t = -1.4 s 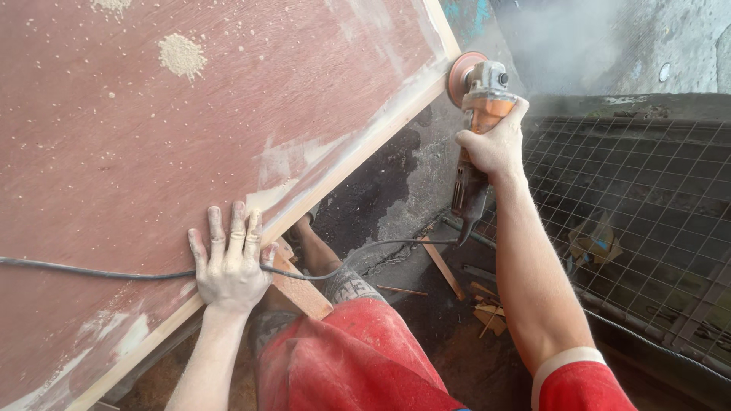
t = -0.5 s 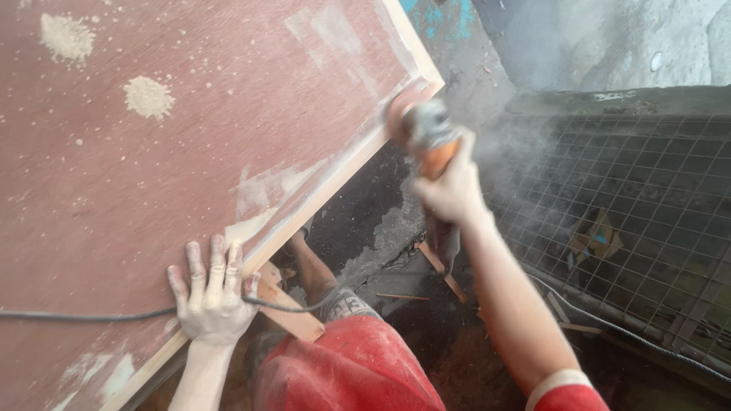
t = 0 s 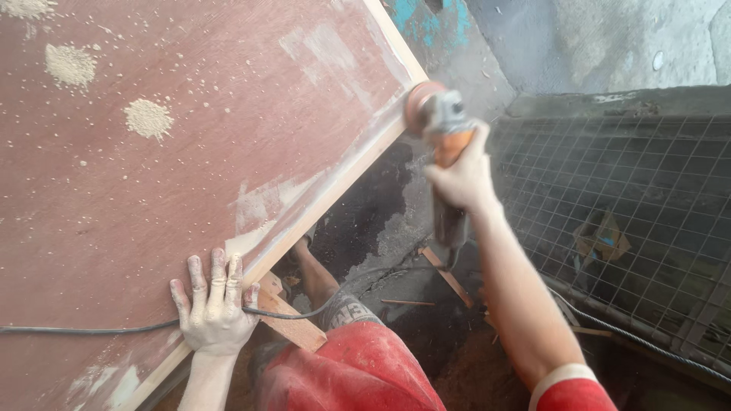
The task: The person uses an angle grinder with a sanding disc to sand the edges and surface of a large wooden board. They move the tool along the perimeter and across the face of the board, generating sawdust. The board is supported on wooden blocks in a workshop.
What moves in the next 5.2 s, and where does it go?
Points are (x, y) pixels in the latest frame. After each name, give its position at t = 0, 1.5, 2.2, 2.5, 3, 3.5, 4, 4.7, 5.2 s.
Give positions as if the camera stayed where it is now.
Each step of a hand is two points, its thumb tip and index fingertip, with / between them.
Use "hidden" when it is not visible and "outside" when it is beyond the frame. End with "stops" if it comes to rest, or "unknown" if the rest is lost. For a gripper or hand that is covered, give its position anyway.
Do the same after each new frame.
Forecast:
orange angle grinder with sanding disc: (449, 154) (396, 199) (329, 280) (397, 212) (406, 193) (451, 150) (318, 281) (295, 313) (312, 305)
black power cord: (174, 323) (162, 334) (153, 399) (152, 394) (153, 389) (135, 364) outside stops
left hand: (254, 284)/(234, 255) (252, 279)/(235, 251) (149, 349)/(125, 329) (149, 347)/(126, 327) (150, 348)/(123, 330) (209, 321)/(196, 303) outside/(201, 376) (357, 361)/(313, 327) (353, 356)/(299, 312)
right hand: (433, 167)/(463, 125) (385, 212)/(412, 164) (327, 296)/(337, 240) (382, 231)/(409, 187) (397, 212)/(423, 165) (431, 164)/(471, 128) (306, 299)/(332, 245) (288, 332)/(294, 308) (302, 314)/(298, 301)

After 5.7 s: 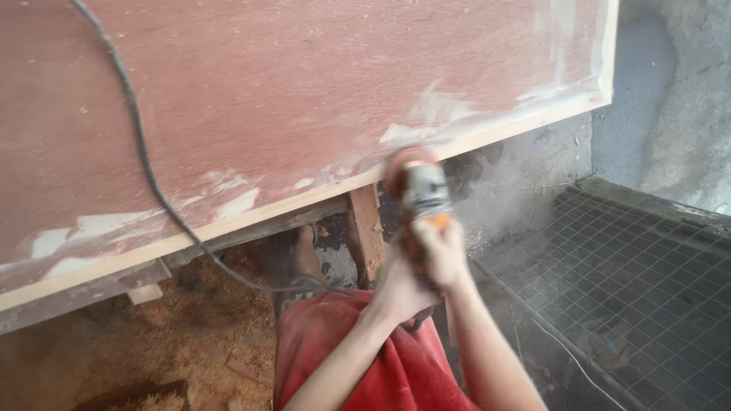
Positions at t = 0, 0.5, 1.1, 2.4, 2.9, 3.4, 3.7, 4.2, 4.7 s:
orange angle grinder with sanding disc: (426, 219) (491, 202) (588, 168) (446, 212) (452, 220) (445, 224) (408, 218) (479, 199) (576, 167)
left hand: (439, 286)/(422, 234) (518, 269)/(482, 214) (595, 237)/(560, 184) (465, 263)/(407, 197) (467, 293)/(418, 228) (470, 283)/(415, 222) (454, 275)/(400, 223) (512, 258)/(461, 206) (582, 232)/(537, 179)
right hand: (419, 221)/(412, 217) (488, 203)/(480, 196) (596, 162)/(576, 159) (441, 219)/(430, 204) (457, 233)/(441, 212) (441, 227)/(431, 216) (401, 223)/(402, 209) (471, 201)/(467, 196) (577, 162)/(561, 161)

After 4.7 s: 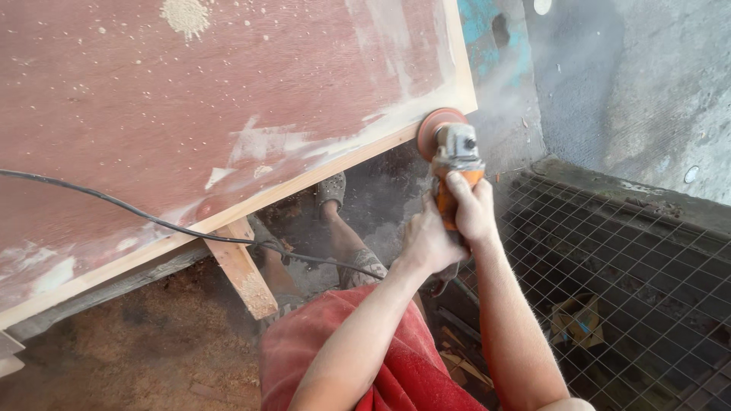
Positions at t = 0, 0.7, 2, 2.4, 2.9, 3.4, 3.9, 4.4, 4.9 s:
orange angle grinder with sanding disc: (457, 178) (351, 222) (311, 241) (433, 190) (371, 212) (468, 172) (387, 209) (479, 164) (394, 206)
black power cord: (177, 227) (91, 277) (182, 253) stops
left hand: (468, 247)/(425, 193) (95, 276)/(92, 274) (366, 287)/(328, 240) (450, 260)/(420, 202) (431, 259)/(392, 217) (481, 240)/(447, 179) (445, 241)/(417, 212) (506, 228)/(464, 176) (451, 237)/(421, 210)
right hand: (452, 174)/(445, 172) (343, 216)/(339, 211) (308, 248)/(317, 226) (427, 188)/(421, 183) (367, 223)/(377, 202) (464, 168)/(456, 164) (385, 216)/(395, 193) (474, 164)/(470, 156) (396, 215)/(405, 192)

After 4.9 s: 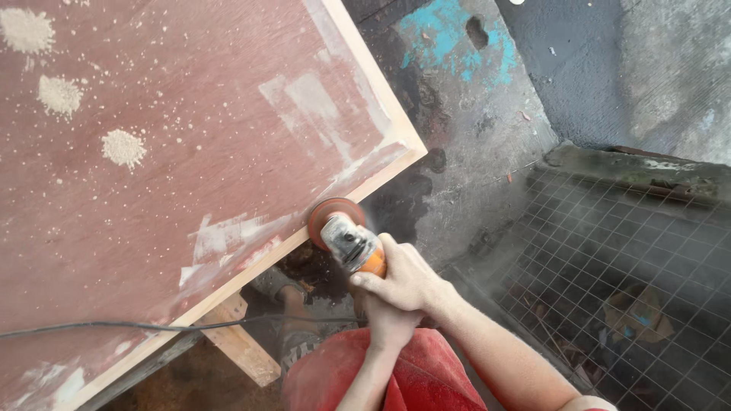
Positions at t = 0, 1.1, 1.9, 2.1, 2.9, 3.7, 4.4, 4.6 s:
orange angle grinder with sanding disc: (363, 260) (451, 201) (418, 213) (434, 203) (404, 225) (293, 298) (394, 264) (425, 221)
black power cord: (188, 328) (188, 328) (188, 328) (188, 328) (188, 328) (188, 328) (233, 319) outside
left hand: (426, 283)/(396, 256) (486, 257)/(435, 211) (480, 270)/(442, 226) (485, 264)/(440, 218) (444, 282)/(397, 231) (221, 310)/(219, 304) (209, 334)/(220, 335) outside
right hand: (362, 274)/(374, 244) (440, 199)/(439, 181) (418, 225)/(424, 207) (427, 214)/(433, 198) (395, 224)/(399, 208) (287, 287)/(287, 273) (393, 240)/(390, 229) (434, 196)/(424, 193)

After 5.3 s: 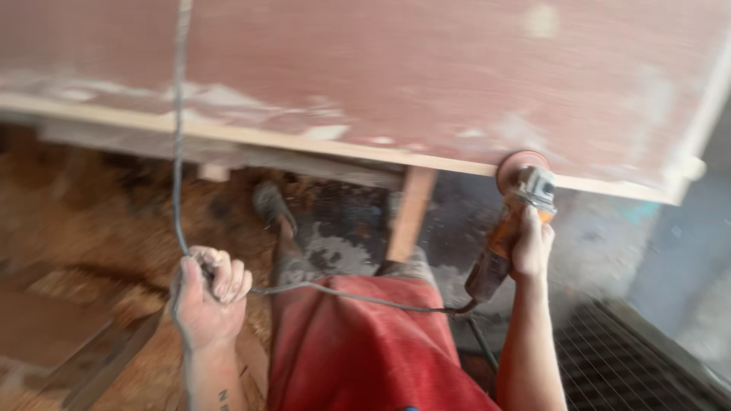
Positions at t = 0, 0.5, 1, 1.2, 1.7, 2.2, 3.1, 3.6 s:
orange angle grinder with sanding disc: (513, 225) (259, 179) (184, 155) (268, 169) (151, 145) outside (359, 196) (418, 205)
black power cord: (206, 272) outside outside outside outside outside (12, 176) (191, 169)
left hand: (178, 266)/(208, 270) outside outside outside outside outside outside/(47, 158) (171, 144)/(214, 157)
right hand: (529, 209)/(511, 208) (255, 159)/(258, 164) (166, 136)/(192, 146) (264, 139)/(269, 155) (140, 122)/(150, 133) outside (362, 181)/(362, 184) (423, 191)/(424, 192)

